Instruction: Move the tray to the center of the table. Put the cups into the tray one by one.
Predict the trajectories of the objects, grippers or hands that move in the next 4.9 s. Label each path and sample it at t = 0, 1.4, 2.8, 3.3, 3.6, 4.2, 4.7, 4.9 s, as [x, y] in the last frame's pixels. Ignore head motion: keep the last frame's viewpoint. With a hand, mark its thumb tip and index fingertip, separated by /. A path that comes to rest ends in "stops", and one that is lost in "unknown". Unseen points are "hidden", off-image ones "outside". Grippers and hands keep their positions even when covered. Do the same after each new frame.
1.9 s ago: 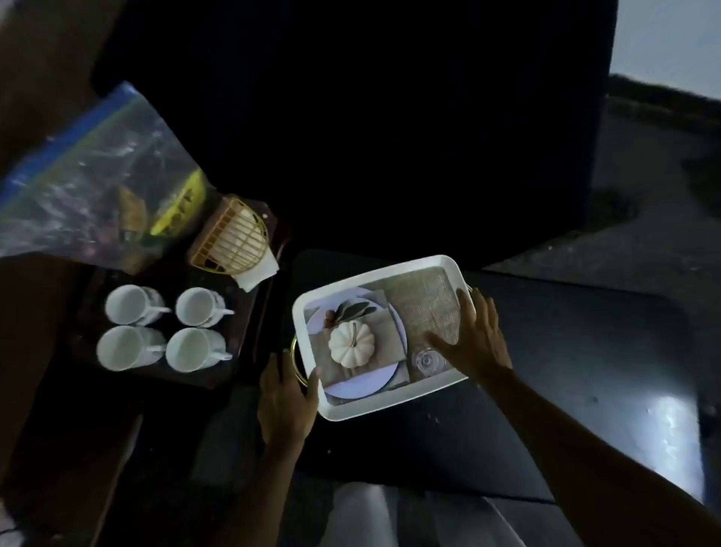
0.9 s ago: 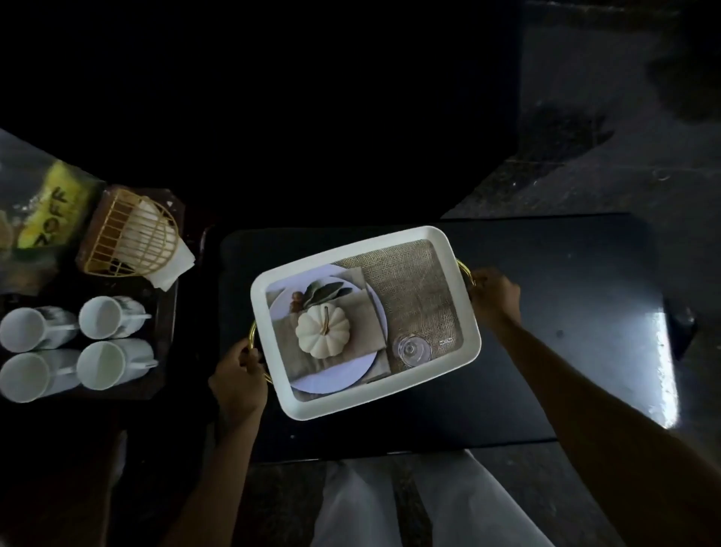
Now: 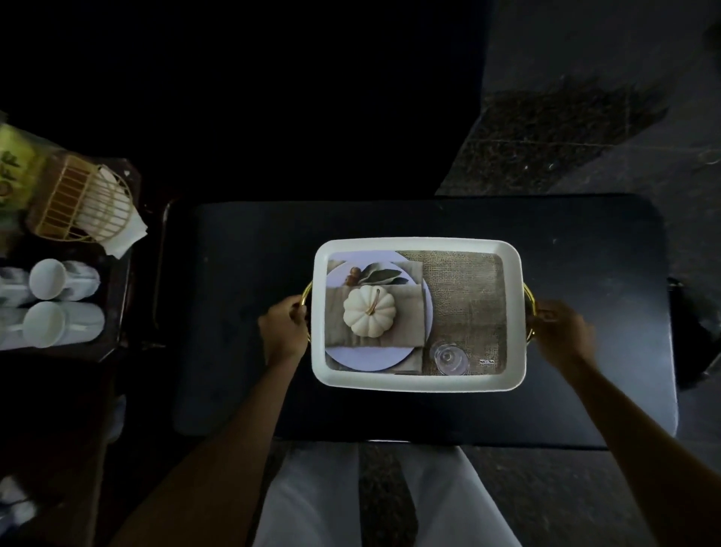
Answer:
white tray with gold handles: [418, 315] [449, 307] stops
plain white mug: [60, 324] [55, 324] [336, 354] [345, 356] stops
left hand: [300, 307]/[303, 302] [19, 356]/[18, 340] [308, 354]/[313, 347] [321, 357]/[324, 350] [322, 355]/[325, 347] [158, 344]/[133, 313] [58, 314]/[39, 290] [54, 307]/[48, 289]
right hand: [537, 316]/[531, 311] [89, 337]/[89, 318] [358, 365]/[354, 356] [368, 364]/[365, 357] [368, 365]/[366, 357] [229, 362]/[249, 308] [94, 326]/[102, 276] [87, 311]/[94, 272]

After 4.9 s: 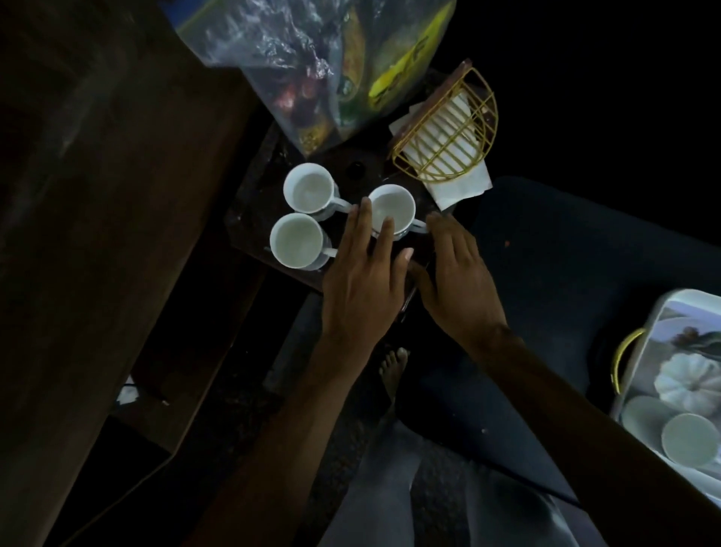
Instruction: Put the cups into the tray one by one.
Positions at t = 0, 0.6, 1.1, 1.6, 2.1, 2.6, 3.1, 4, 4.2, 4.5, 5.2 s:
small white patterned cup: [392, 210] [408, 222] [526, 292] [714, 367] [686, 371] [677, 375] stops
plain white mug: [300, 241] [300, 241] [300, 241] [300, 241] [300, 241] [300, 241] [300, 241] [300, 241] [300, 241] [302, 243] [400, 289]
left hand: [402, 248]/[383, 220] [390, 242]/[375, 212] [503, 286]/[511, 275] [700, 355]/[702, 350] [660, 375]/[687, 360] [658, 374]/[670, 356] [618, 384]/[587, 327] [301, 267]/[274, 229] [299, 260]/[275, 228] [280, 253]/[267, 229] [347, 285]/[370, 267]
right hand: [411, 262]/[432, 218] [440, 238]/[437, 231] [566, 314]/[563, 305] outside outside outside/[720, 390] [632, 379]/[664, 328] [336, 281]/[345, 234] [338, 274]/[336, 243] [335, 260]/[331, 246] [436, 307]/[432, 292]

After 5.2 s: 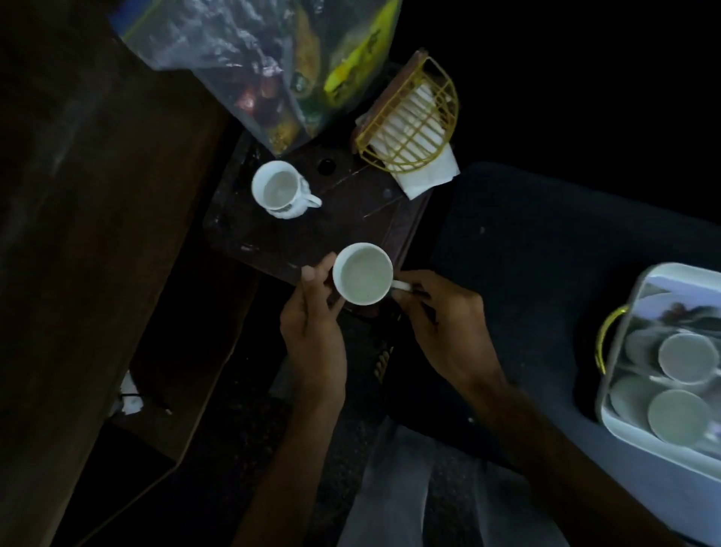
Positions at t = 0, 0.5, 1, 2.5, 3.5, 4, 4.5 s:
plain white mug: [363, 274] [527, 315] outside outside stops
left hand: [306, 271]/[333, 255] [496, 303]/[512, 292] outside outside [435, 319]/[409, 267] [274, 215]/[250, 180] [231, 185]/[261, 186]
right hand: [399, 290]/[396, 276] [573, 333]/[566, 322] outside outside [463, 328]/[503, 263] [317, 237]/[333, 194] [308, 197]/[309, 195]

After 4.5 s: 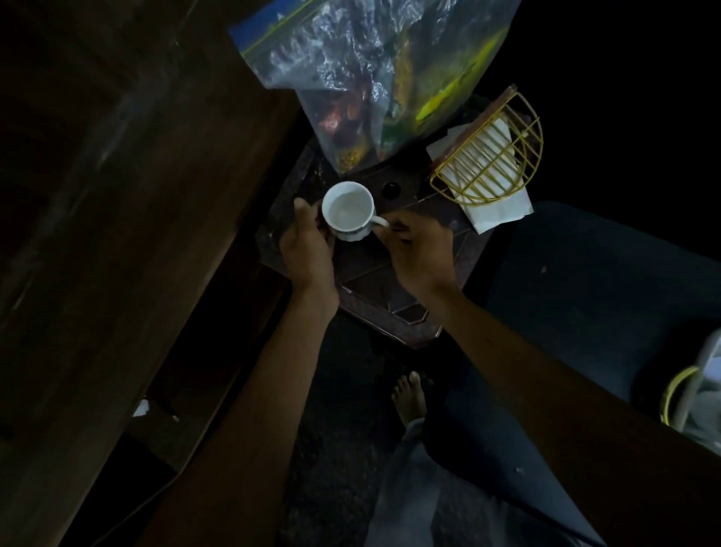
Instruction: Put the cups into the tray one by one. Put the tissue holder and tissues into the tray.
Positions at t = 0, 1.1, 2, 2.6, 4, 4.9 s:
small white patterned cup: [348, 210] [598, 350] outside outside outside outside
gold wire tissue holder with wooden base: [488, 149] [488, 149] [488, 149] [488, 149] [488, 149] [532, 173]
left hand: [303, 204]/[326, 206] [569, 348]/[585, 349] outside outside [534, 191]/[526, 113] [585, 207]/[542, 134]
right hand: [380, 224]/[379, 221] [666, 373]/[648, 364] outside outside [536, 265]/[592, 212] [631, 216]/[631, 199]

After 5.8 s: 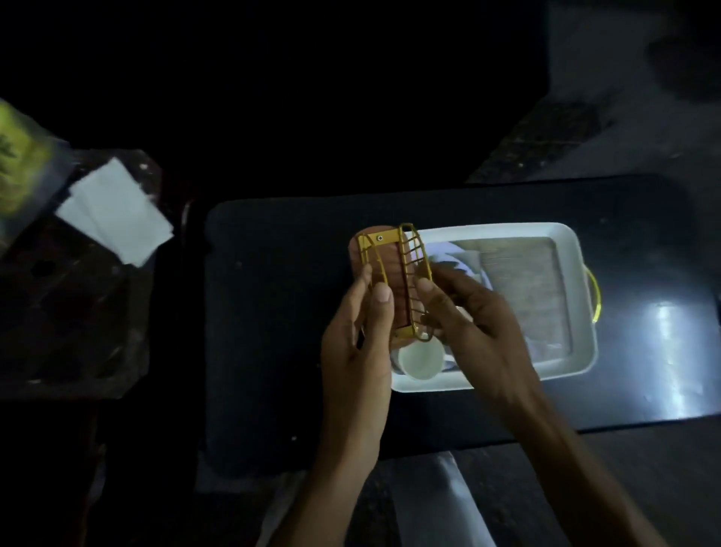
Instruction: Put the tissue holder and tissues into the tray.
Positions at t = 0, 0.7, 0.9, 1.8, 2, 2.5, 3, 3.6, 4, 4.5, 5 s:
gold wire tissue holder with wooden base: [391, 282] [558, 310] [553, 315] [541, 317] stops
white paper tissues: [116, 211] [116, 211] [116, 211] [116, 211] [116, 211] [116, 211] [113, 219] [169, 277] [238, 291] [335, 294] [453, 301]
left hand: [390, 289]/[388, 260] [573, 278]/[577, 289] [570, 281]/[571, 295] [467, 320]/[443, 272] [380, 321]/[354, 272] [181, 294]/[161, 267] [140, 274]/[133, 251] [134, 278]/[119, 272] [203, 285]/[202, 278] [295, 270]/[295, 259] [438, 261]/[439, 239]
right hand: [422, 283]/[407, 268] [627, 292]/[588, 301] [625, 293]/[585, 302] [474, 309]/[504, 255] [384, 309]/[416, 251] [211, 299]/[243, 235] [144, 234]/[187, 215] [184, 288]/[188, 284] [250, 299]/[258, 307] [360, 303]/[358, 304] [484, 312]/[488, 303]

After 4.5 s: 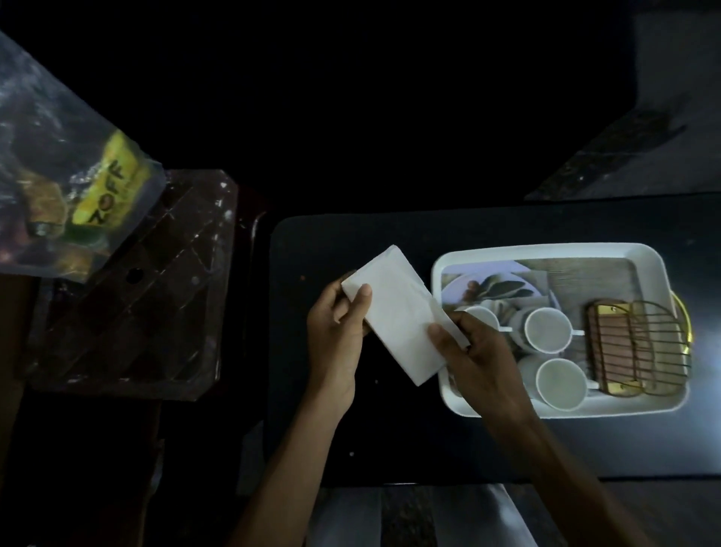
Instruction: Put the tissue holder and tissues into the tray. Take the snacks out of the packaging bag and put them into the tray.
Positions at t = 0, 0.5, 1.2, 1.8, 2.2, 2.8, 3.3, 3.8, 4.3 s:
white paper tissues: [403, 314] [524, 326] [651, 347] [629, 333] stops
clear zip bag of snacks: [62, 180] [62, 180] [62, 180] [62, 180] [62, 180] [62, 180] [170, 183] [231, 245] [394, 356]
left hand: [368, 289]/[368, 279] [518, 285]/[519, 263] [670, 302]/[676, 292] [596, 306]/[585, 281] [448, 326]/[410, 278] [105, 299]/[55, 248] outside outside unknown
right hand: [432, 325]/[429, 325] [569, 341]/[572, 332] [683, 387]/[694, 371] [621, 352]/[629, 331] [454, 345]/[481, 279] [198, 355]/[243, 274] [104, 366]/[178, 287] outside unknown

